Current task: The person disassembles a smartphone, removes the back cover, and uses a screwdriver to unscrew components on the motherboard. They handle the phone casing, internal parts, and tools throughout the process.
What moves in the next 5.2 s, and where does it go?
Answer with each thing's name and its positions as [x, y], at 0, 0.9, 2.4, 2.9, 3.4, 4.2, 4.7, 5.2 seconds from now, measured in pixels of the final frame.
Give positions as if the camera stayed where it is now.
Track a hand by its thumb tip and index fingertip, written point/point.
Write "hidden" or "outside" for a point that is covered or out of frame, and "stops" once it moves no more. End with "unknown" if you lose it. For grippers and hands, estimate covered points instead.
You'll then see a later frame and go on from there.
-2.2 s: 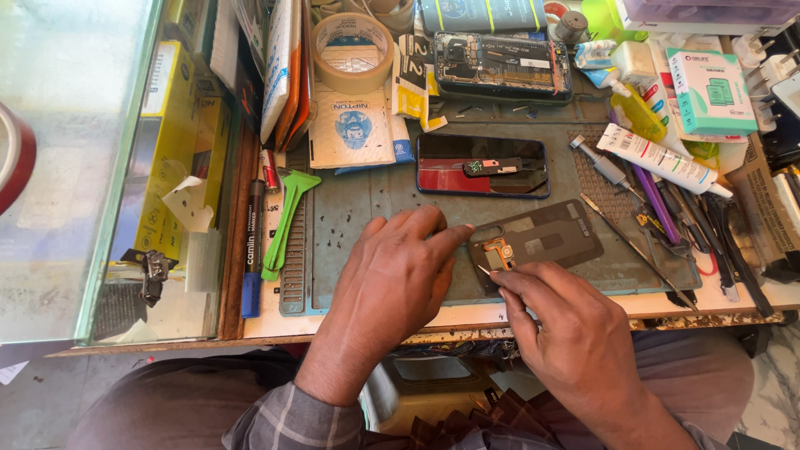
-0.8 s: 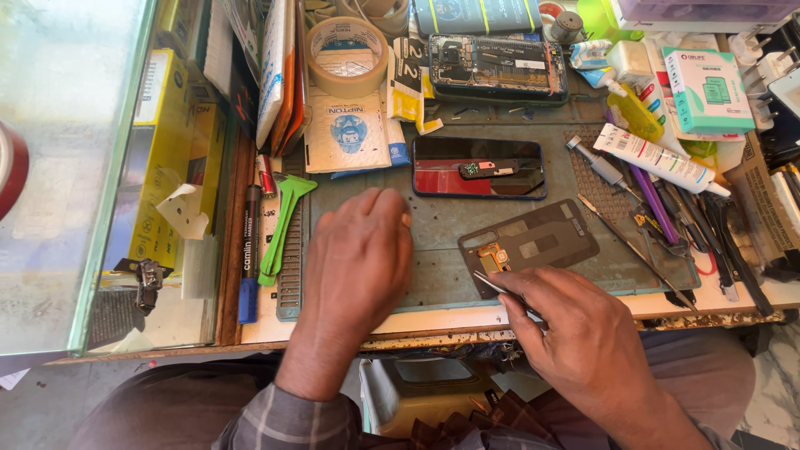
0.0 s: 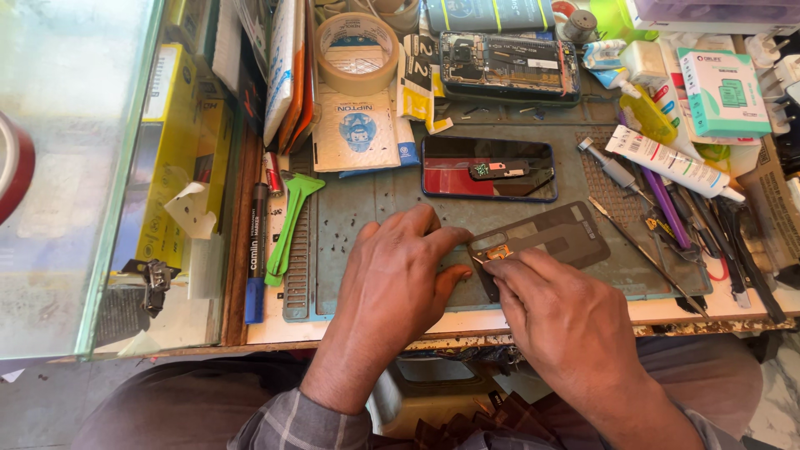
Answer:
dark phone back cover: [539, 249] [539, 249] [531, 250] [539, 249] [541, 247] [559, 239] [560, 237] [511, 268]
metal tweezers: [502, 278] [498, 266] [582, 251] [634, 242] [657, 222] [729, 262] [733, 280] [688, 287]
left hand: [463, 271]/[465, 236] [465, 303]/[472, 272] [484, 289]/[458, 231] [491, 295]/[464, 228] [494, 297]/[467, 226] [425, 245]/[425, 214] [461, 247]/[458, 245] [416, 246]/[431, 263]
right hand: [497, 287]/[491, 266] [492, 273]/[487, 252] [566, 251]/[570, 225] [599, 240]/[604, 228] [612, 231]/[603, 224] [654, 245]/[650, 225] [662, 256]/[661, 232] [617, 271]/[608, 245]

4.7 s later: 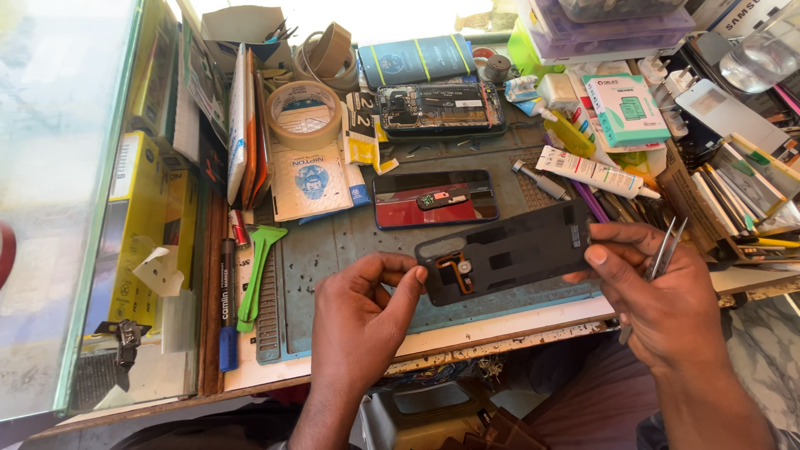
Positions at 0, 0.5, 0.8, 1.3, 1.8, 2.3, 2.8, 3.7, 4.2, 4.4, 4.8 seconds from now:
dark phone back cover: [505, 252] [466, 287] [451, 303] [449, 317] [443, 323] [436, 323] [446, 286] [454, 281] stops
metal tweezers: [658, 267] [622, 279] [596, 288] [577, 294] [535, 309] [555, 289] [579, 265] [624, 292] [592, 325] [587, 325] [583, 329]
left hand: [417, 274]/[416, 273] [377, 280]/[393, 293] [400, 303]/[400, 290] [418, 330]/[413, 304] [423, 329]/[419, 296] [416, 327]/[415, 300] [431, 279]/[427, 252] [469, 298]/[434, 238] [520, 341]/[508, 274] [513, 351]/[509, 281] [512, 352]/[514, 285]
right hand: [597, 255]/[594, 235] [560, 275]/[551, 252] [542, 282]/[520, 264] [528, 295]/[511, 275] [509, 304]/[522, 281] [523, 290]/[537, 270] [541, 281]/[552, 255] [585, 295]/[586, 268] [547, 302]/[560, 293] [545, 299]/[554, 289] [543, 301]/[553, 296]

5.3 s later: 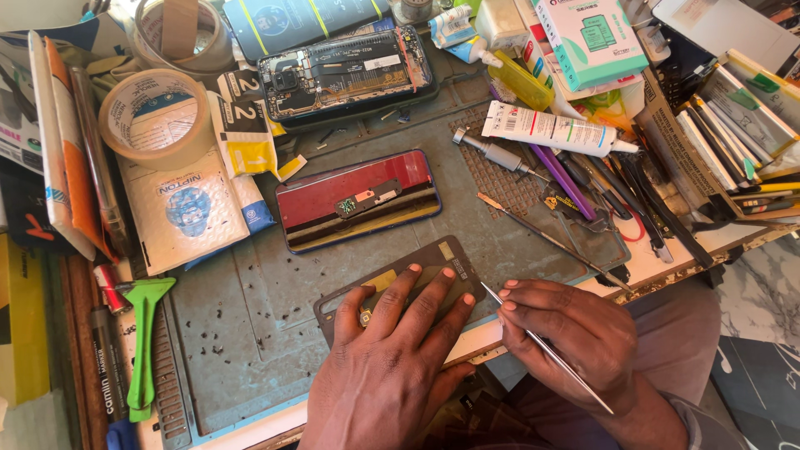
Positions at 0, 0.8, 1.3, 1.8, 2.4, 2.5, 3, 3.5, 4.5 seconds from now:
metal tweezers: [546, 347] [551, 342] [535, 338] [539, 340] [539, 331] [539, 327] [547, 330] [548, 336] [542, 325]
left hand: [468, 378]/[466, 298] [470, 374]/[464, 299] [469, 374]/[466, 298] [469, 376]/[466, 299] [472, 372]/[467, 298] [474, 373]/[466, 299] [486, 284]/[476, 275] [470, 266]/[468, 262] [448, 304]/[436, 299]
right hand: [499, 314]/[511, 308] [504, 312]/[512, 303] [496, 303]/[504, 299] [498, 307]/[504, 300] [492, 298]/[500, 292] [496, 297]/[503, 288] [500, 300]/[510, 290] [499, 312]/[509, 298] [498, 307]/[507, 289]

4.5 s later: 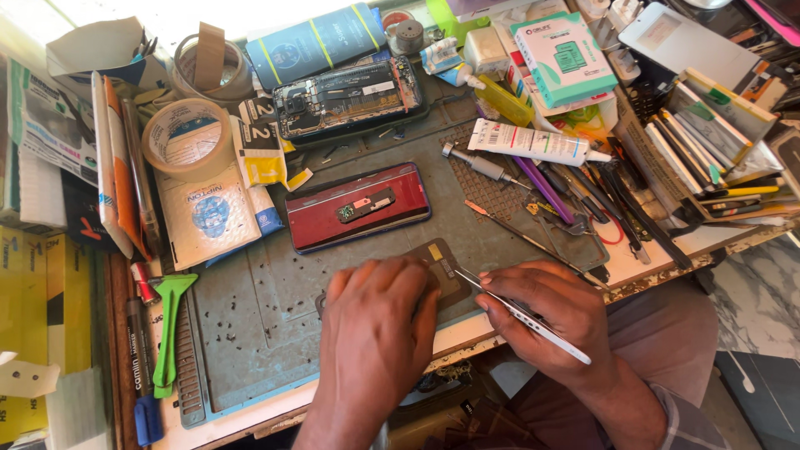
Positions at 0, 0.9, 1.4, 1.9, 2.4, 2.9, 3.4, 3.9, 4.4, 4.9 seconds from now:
left hand: [433, 294]/[423, 289] [447, 300]/[440, 288] [456, 262]/[448, 262] [442, 257]/[444, 245] [446, 281]/[441, 273] [449, 283]/[441, 291] [457, 259]/[449, 256] [449, 261]/[447, 255] [437, 268]/[443, 255] [445, 265]/[438, 261]
right hand: [483, 300]/[490, 282] [476, 289]/[483, 278] [483, 289]/[493, 280] [485, 309]/[489, 287] [486, 292]/[493, 279] [478, 291]/[482, 279] [480, 292]/[488, 278] [479, 319]/[484, 286] [483, 302]/[492, 284] [487, 295]/[499, 279]

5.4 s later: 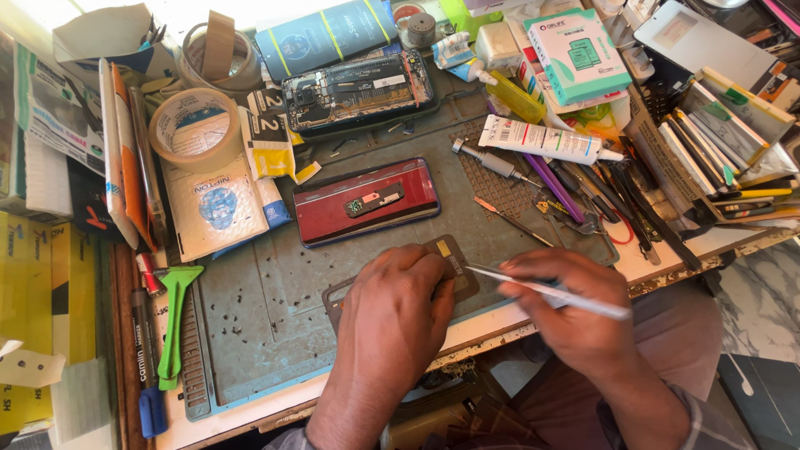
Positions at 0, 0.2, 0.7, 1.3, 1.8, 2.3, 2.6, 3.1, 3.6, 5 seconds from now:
dark phone back cover: [400, 290] [400, 290] [397, 295] [402, 297] [398, 300] [430, 283] stops
metal tweezers: [548, 290] [572, 269] [454, 276] [465, 255] [384, 282] [205, 376] [309, 398] [333, 407] [436, 344] [378, 387]
left hand: [450, 282]/[442, 279] [463, 326]/[459, 308] [466, 359]/[464, 343] [464, 364]/[460, 341] [465, 368]/[457, 351] [424, 391]/[400, 394] [244, 350]/[256, 328] [290, 359]/[323, 328] [319, 365]/[344, 312] [389, 388]/[361, 295]
right hand: [513, 290]/[514, 276] [531, 262]/[512, 263] [468, 280]/[470, 258] [463, 248]/[479, 246] [419, 261]/[421, 243] [283, 325]/[279, 300] [358, 353]/[344, 338] [391, 369]/[343, 343] [449, 325]/[436, 286] [414, 358]/[383, 332]

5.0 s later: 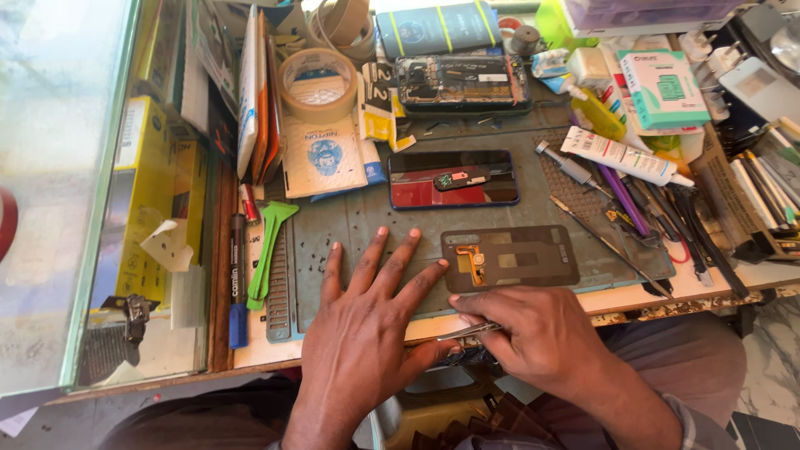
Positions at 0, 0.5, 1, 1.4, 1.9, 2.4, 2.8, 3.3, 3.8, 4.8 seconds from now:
metal tweezers: [475, 330] [536, 324] [557, 294] [593, 217] [596, 211] [586, 218] stops
small black circuit board module: [461, 179] [461, 179] [461, 179] [461, 179] [461, 179] [461, 179] [461, 179] [461, 179] [461, 179] [491, 158]
left hand: [457, 349]/[443, 257] [455, 345]/[448, 262] [457, 350]/[443, 267] [436, 302]/[401, 258] [415, 290]/[395, 258] [446, 312]/[399, 238] [438, 301]/[392, 241] [438, 299]/[393, 240] [438, 299]/[393, 242] [444, 305]/[396, 238]
right hand: [479, 329]/[455, 298] [516, 323]/[508, 279] [538, 295]/[533, 266] [596, 238]/[595, 202] [591, 220]/[605, 206] [496, 205]/[483, 154] [472, 198]/[455, 160] [474, 216]/[440, 143] [471, 218]/[440, 149] [498, 178]/[501, 158]

